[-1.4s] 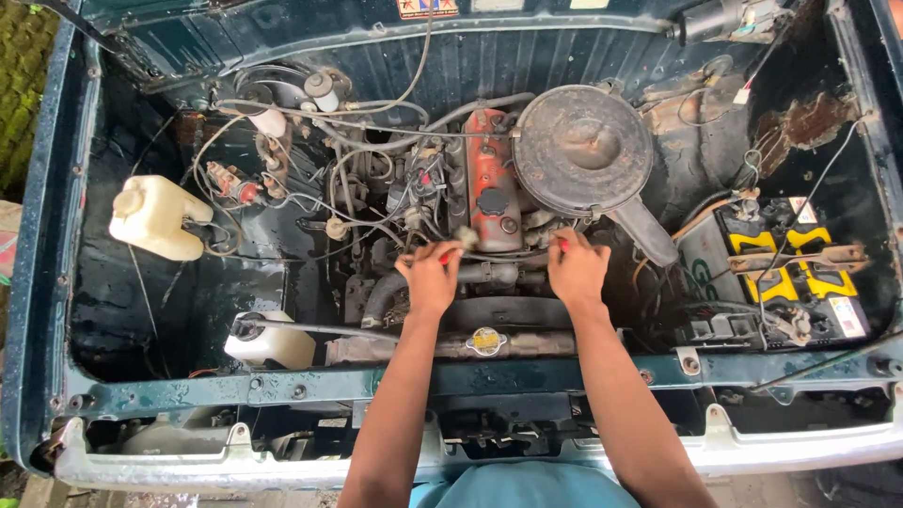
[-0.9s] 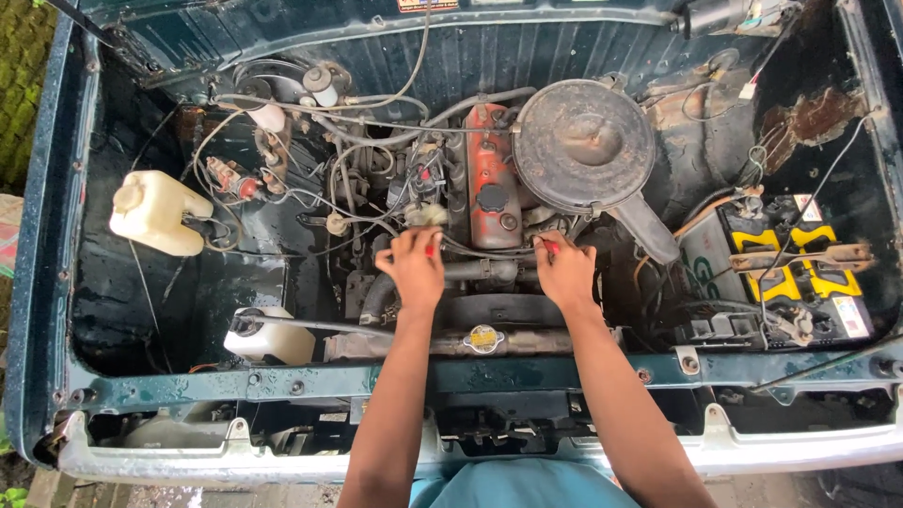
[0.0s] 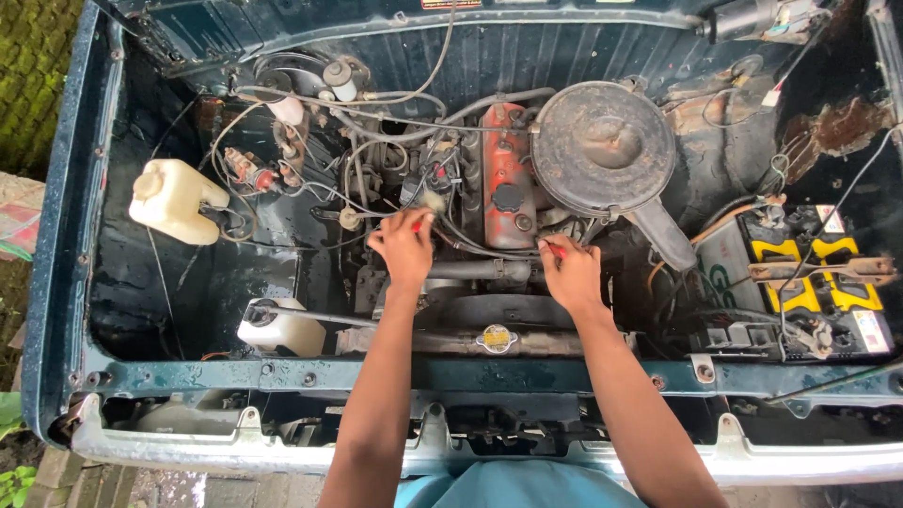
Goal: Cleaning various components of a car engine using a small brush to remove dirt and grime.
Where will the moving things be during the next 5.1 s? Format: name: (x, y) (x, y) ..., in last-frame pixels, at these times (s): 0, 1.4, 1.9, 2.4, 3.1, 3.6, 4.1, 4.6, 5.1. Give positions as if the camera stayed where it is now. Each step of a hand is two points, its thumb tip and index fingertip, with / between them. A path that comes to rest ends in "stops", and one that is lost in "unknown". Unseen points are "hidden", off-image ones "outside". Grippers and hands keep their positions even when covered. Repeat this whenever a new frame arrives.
small brush with red-tipped yellow handle: (425, 217) (468, 246) (424, 229) (419, 228) (420, 227) (427, 230) (446, 234) (450, 248) (454, 254)
red-handled brush: (552, 247) (562, 239) (474, 234) (467, 244) (475, 235) (523, 245) (531, 271) (546, 261) (547, 270)
left hand: (435, 221)/(433, 220) (474, 246)/(472, 252) (427, 228)/(428, 229) (422, 228)/(421, 230) (422, 226)/(422, 227) (431, 229)/(429, 230) (451, 232)/(450, 234) (453, 250)/(453, 249) (458, 248)/(459, 249)
right hand: (543, 246)/(545, 246) (546, 241)/(552, 257) (462, 237)/(468, 247) (463, 247)/(486, 261) (463, 236)/(469, 248) (507, 249)/(522, 263) (526, 271)/(524, 286) (530, 265)/(525, 272) (534, 268)/(532, 284)

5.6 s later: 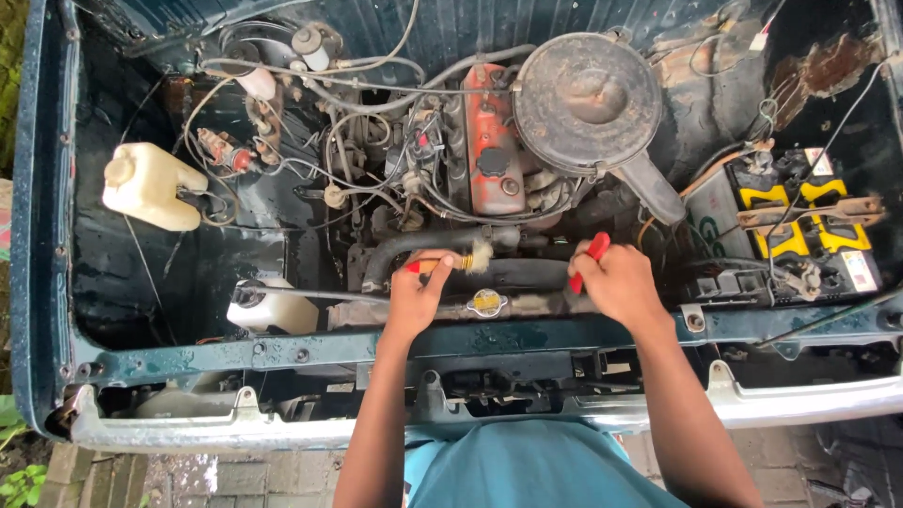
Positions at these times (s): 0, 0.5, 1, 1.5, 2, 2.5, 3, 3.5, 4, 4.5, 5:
small brush with red-tipped yellow handle: (449, 262) (452, 269) (456, 269) (451, 230) (473, 207) (475, 201) (473, 210) (470, 205) (451, 219) stops
red-handled brush: (588, 260) (574, 264) (579, 260) (563, 212) (519, 218) (514, 217) (515, 222) (519, 218) (536, 214) (511, 227) (512, 227)
left hand: (451, 258)/(460, 262) (448, 267)/(458, 266) (454, 267)/(463, 266) (455, 228)/(463, 222) (476, 210)/(478, 204) (481, 203)/(480, 195) (476, 212)/(475, 203) (473, 209)/(472, 200) (455, 223)/(456, 214) stops
right hand: (572, 263)/(571, 285) (560, 268)/(574, 293) (565, 266)/(572, 283) (548, 214)/(554, 216) (505, 213)/(504, 209) (505, 213)/(507, 212) (502, 216)/(501, 215) (509, 218)/(504, 218) (531, 213)/(534, 225) (499, 223)/(499, 221) (501, 224)/(503, 226)

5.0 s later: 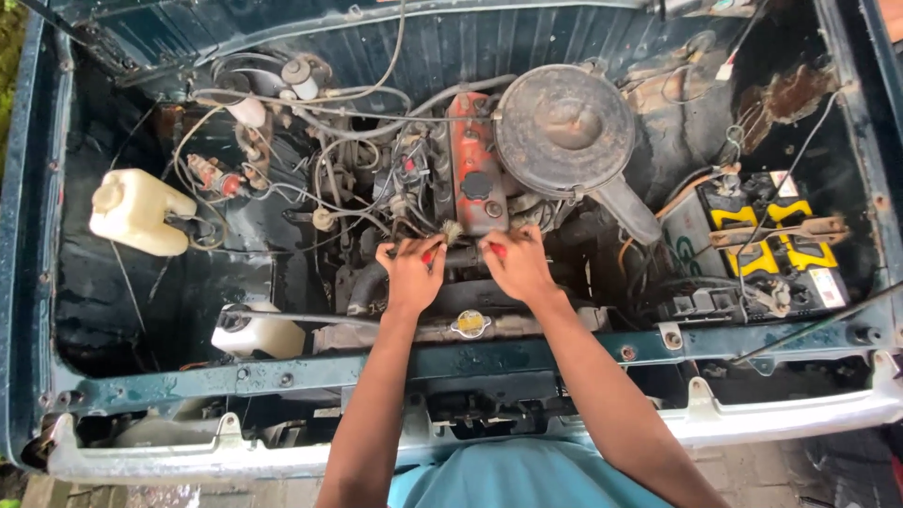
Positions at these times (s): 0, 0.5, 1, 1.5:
red-handled brush: (497, 248) (518, 232) (499, 247) (534, 226)
right hand: (486, 246)/(487, 247) (509, 237)/(513, 245) (492, 244)/(493, 249) (525, 229)/(527, 233)

